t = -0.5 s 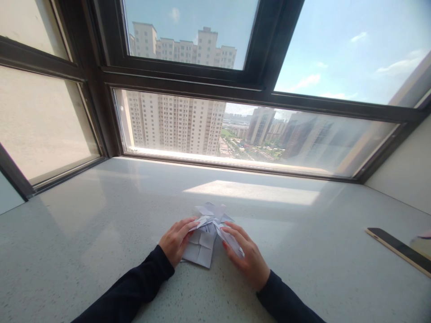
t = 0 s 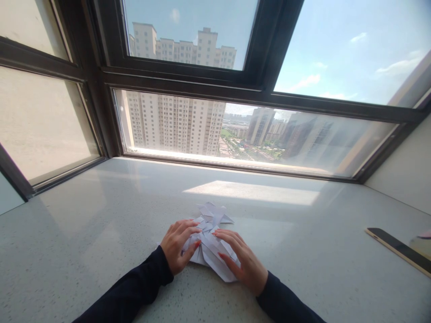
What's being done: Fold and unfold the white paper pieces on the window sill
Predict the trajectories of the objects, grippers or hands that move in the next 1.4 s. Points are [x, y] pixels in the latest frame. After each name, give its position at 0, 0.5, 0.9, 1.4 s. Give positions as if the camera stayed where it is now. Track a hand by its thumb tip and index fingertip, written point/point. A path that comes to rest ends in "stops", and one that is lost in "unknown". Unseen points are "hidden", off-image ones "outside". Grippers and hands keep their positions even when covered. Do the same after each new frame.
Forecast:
left hand: [197, 243]/[202, 235] [199, 251]/[203, 231] [193, 239]/[203, 227] [197, 241]/[198, 223]
right hand: [223, 255]/[214, 237] [215, 272]/[213, 234] [234, 239]/[226, 223] [227, 242]/[221, 242]

